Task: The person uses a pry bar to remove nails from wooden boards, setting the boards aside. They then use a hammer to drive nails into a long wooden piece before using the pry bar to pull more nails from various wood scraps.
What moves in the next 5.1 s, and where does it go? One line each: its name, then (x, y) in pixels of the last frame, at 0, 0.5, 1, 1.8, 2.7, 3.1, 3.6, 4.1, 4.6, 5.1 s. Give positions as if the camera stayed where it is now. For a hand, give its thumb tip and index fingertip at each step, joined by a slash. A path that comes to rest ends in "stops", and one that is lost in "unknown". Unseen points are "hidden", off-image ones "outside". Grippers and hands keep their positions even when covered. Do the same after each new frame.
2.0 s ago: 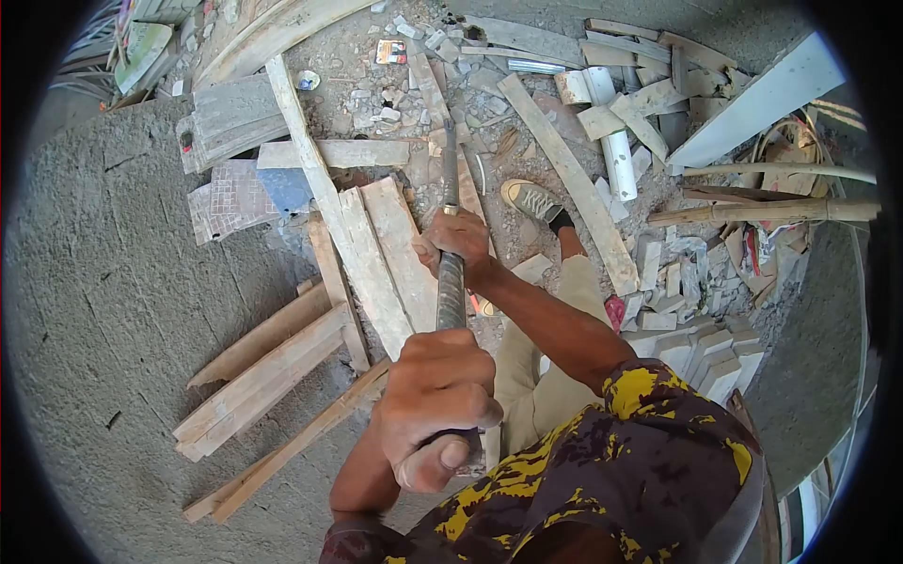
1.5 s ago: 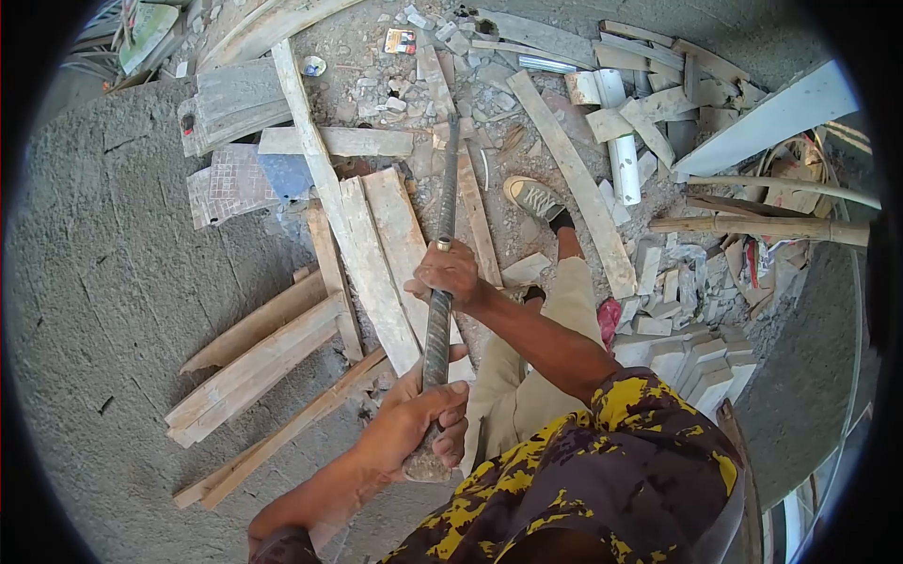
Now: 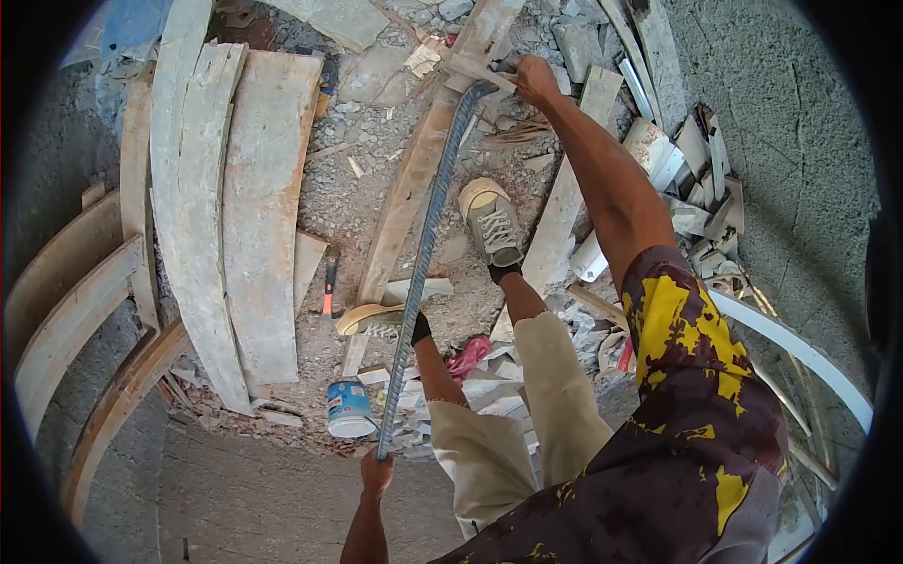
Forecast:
steel pry bar: (426, 251) (435, 262) (443, 251) (440, 213) (426, 231) stops
long pale wooden plank: (416, 169) (416, 169) (416, 169) (416, 169) (416, 169) (416, 169) (416, 169) (435, 151) (423, 149) (414, 269)
bunch of bent nails: hidden (547, 102) (487, 125) (482, 137) (415, 339) (343, 477) hidden hidden hidden hidden
left hand: (389, 455)/(387, 455) (414, 468)/(412, 469) (424, 432)/(421, 433) (391, 359)/(383, 357) (524, 430)/(503, 425) (501, 440)/(492, 431) (498, 444)/(492, 433) (517, 432)/(507, 426) (524, 423)/(511, 420) (342, 524)/(338, 482)
right hand: (503, 75)/(505, 68) (542, 112)/(546, 107) (491, 127)/(496, 119) (487, 133)/(500, 125) (419, 332)/(423, 321) (364, 480)/(365, 462) (477, 279)/(484, 270) (390, 236)/(369, 226) (364, 267)/(348, 263) (377, 479)/(319, 469)

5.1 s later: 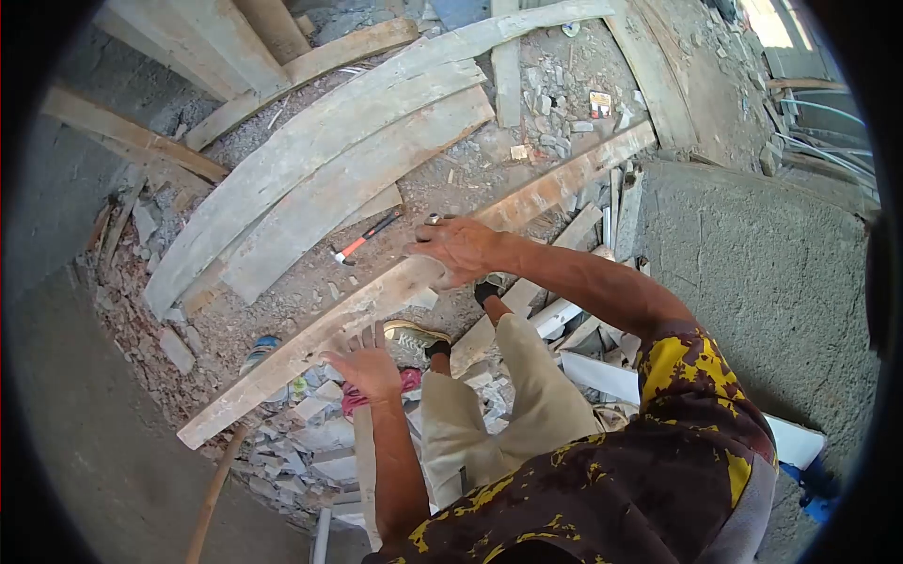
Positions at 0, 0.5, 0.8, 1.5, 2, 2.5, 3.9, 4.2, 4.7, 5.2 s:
long pale wooden plank: (430, 264) (206, 390) (126, 469) hidden hidden hidden hidden hidden hidden hidden
left hand: (324, 356)/(334, 328) outside/(233, 531) outside unknown
right hand: (442, 283)/(408, 249) (371, 535)/(319, 512) outside unknown

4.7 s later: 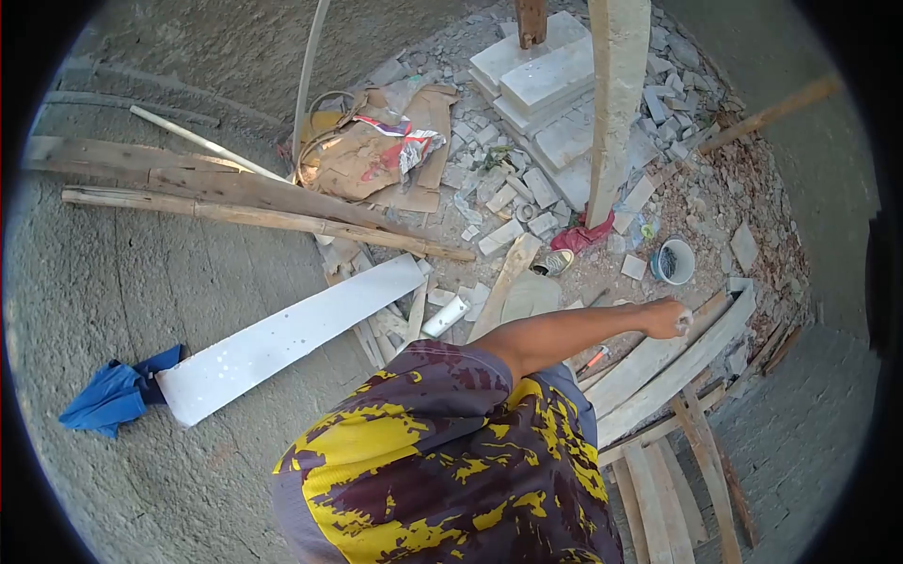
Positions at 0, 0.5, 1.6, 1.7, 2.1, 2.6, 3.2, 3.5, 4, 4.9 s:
long brown wooden beam: (710, 472) (710, 472) (710, 472) (710, 472) (710, 472) (710, 472) (710, 472) (700, 516) (669, 533) (717, 552)
left hand: (678, 328)/(680, 319) (382, 245)/(379, 254) (601, 214)/(594, 220) (619, 251)/(611, 253) (600, 296)/(595, 293) (620, 221)/(614, 220) (600, 252)/(587, 249) (646, 248)/(633, 242) (666, 286)/(650, 278) (720, 343)/(731, 323)
right hand: (633, 485)/(634, 485) (669, 367)/(678, 361) (429, 394)/(425, 392) (421, 382)/(417, 381) (466, 448)/(467, 445) (544, 451)/(537, 452) (717, 540)/(704, 547) (738, 538)/(717, 554) (730, 534)/(714, 550) unknown

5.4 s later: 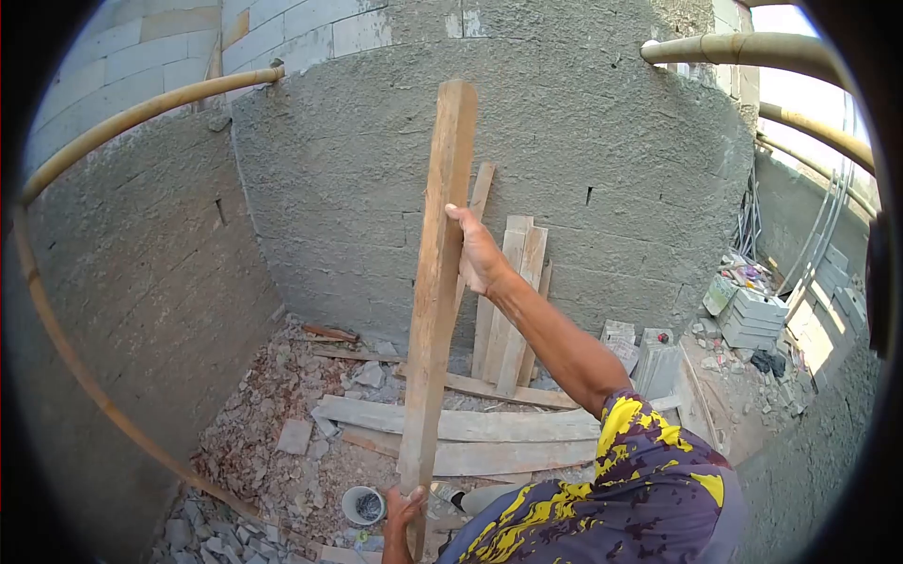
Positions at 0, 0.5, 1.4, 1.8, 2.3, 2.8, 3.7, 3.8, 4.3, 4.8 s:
long brown wooden beam: (432, 317) (425, 340) (403, 457) (397, 497) (403, 450) (381, 528) outside outside (516, 547) (524, 540)
left hand: (422, 488)/(417, 485) (410, 500)/(414, 501) (400, 529)/(374, 530) outside/(377, 562) (438, 525)/(411, 524) (450, 508)/(437, 509) (440, 561)/outside (437, 561)/(448, 563) (462, 542)/(471, 542) (480, 534)/(487, 535)
right hand: (447, 203)/(439, 213) (419, 243)/(438, 240) (438, 300)/(379, 313) (427, 332)/(359, 335) (390, 404)/(332, 412) (554, 491)/(552, 469) (568, 532)/(560, 509) (566, 531)/(558, 510) (588, 508)/(582, 492) (607, 490)/(599, 472)

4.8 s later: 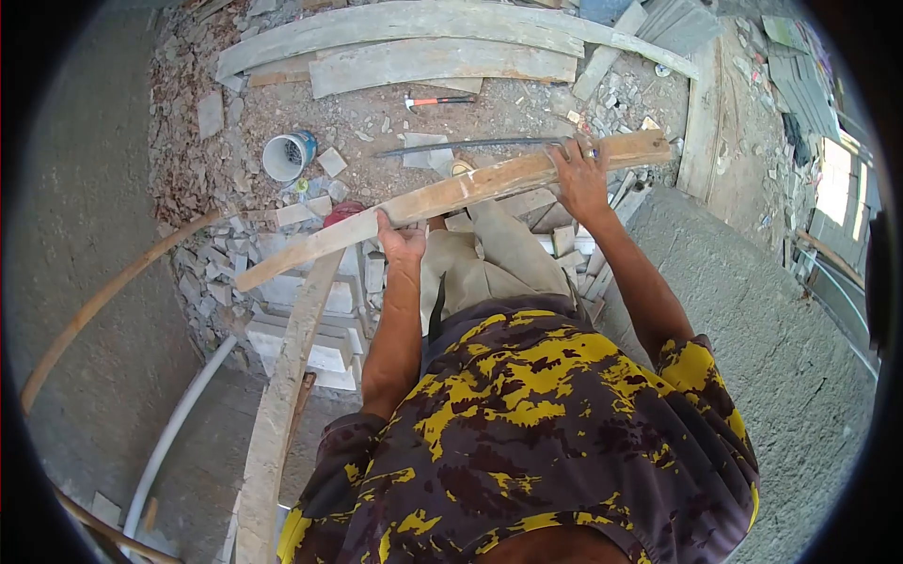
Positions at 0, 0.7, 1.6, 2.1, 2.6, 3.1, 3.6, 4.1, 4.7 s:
long brown wooden beam: (451, 195) (407, 251) (326, 263) (315, 275) (330, 279) (387, 190) (403, 142) (443, 131) (431, 136)
left hand: (374, 211)/(391, 202) (383, 249)/(398, 241) (337, 248)/(359, 247) (331, 270)/(345, 272) (350, 259)/(364, 260) (370, 195)/(377, 190) (380, 152)/(385, 149) (424, 145)/(414, 124) (428, 147)/(423, 134)
right hand: (557, 182)/(550, 148) (547, 232)/(543, 199) (466, 270)/(467, 233) (498, 249)/(483, 218) (503, 234)/(484, 196) (489, 156)/(478, 125) (465, 114)/(461, 103) (465, 121)/(459, 114) (574, 170)/(592, 170)

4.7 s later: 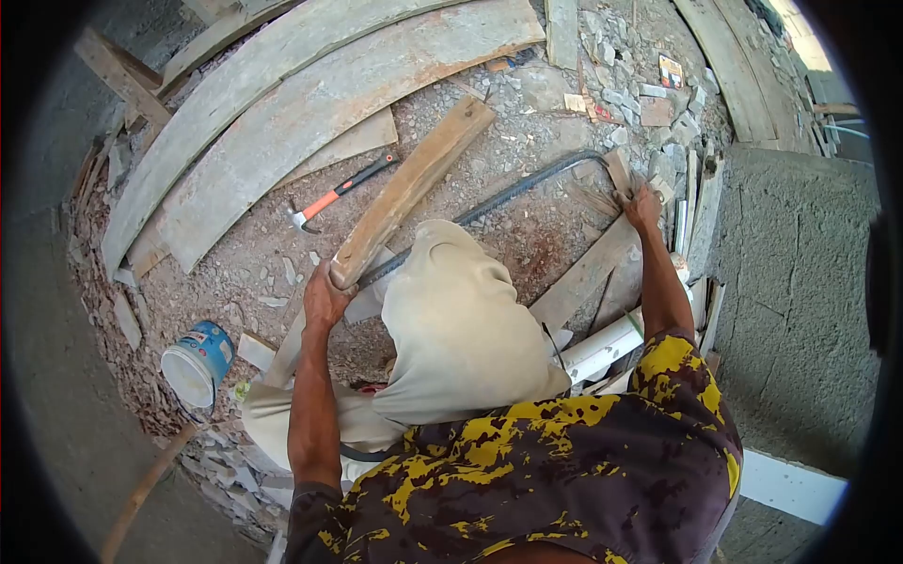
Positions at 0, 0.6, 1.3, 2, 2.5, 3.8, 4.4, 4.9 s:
long brown wooden beam: (350, 265) (368, 222) (390, 217) (358, 256) (370, 246) (374, 246) (369, 253) (366, 258)
claw hammer with orange and black handle: (339, 192) (339, 192) (339, 192) (320, 183) (494, 189) (630, 224) (492, 180) (485, 194)
small wooden block: (618, 172) (519, 176) (420, 170) stops
left hand: (355, 289)/(335, 268) (377, 240)/(355, 220) (405, 228)/(382, 202) (374, 251)/(365, 230) (378, 253)/(364, 234) (384, 258)/(368, 240) stops
right hand: (619, 193)/(643, 178) (519, 202)/(541, 182) (461, 148)/(463, 138) (343, 183)/(341, 168) (495, 223)/(509, 216) (550, 234)/(540, 222) (497, 227)/(506, 219) (490, 231)/(502, 223)

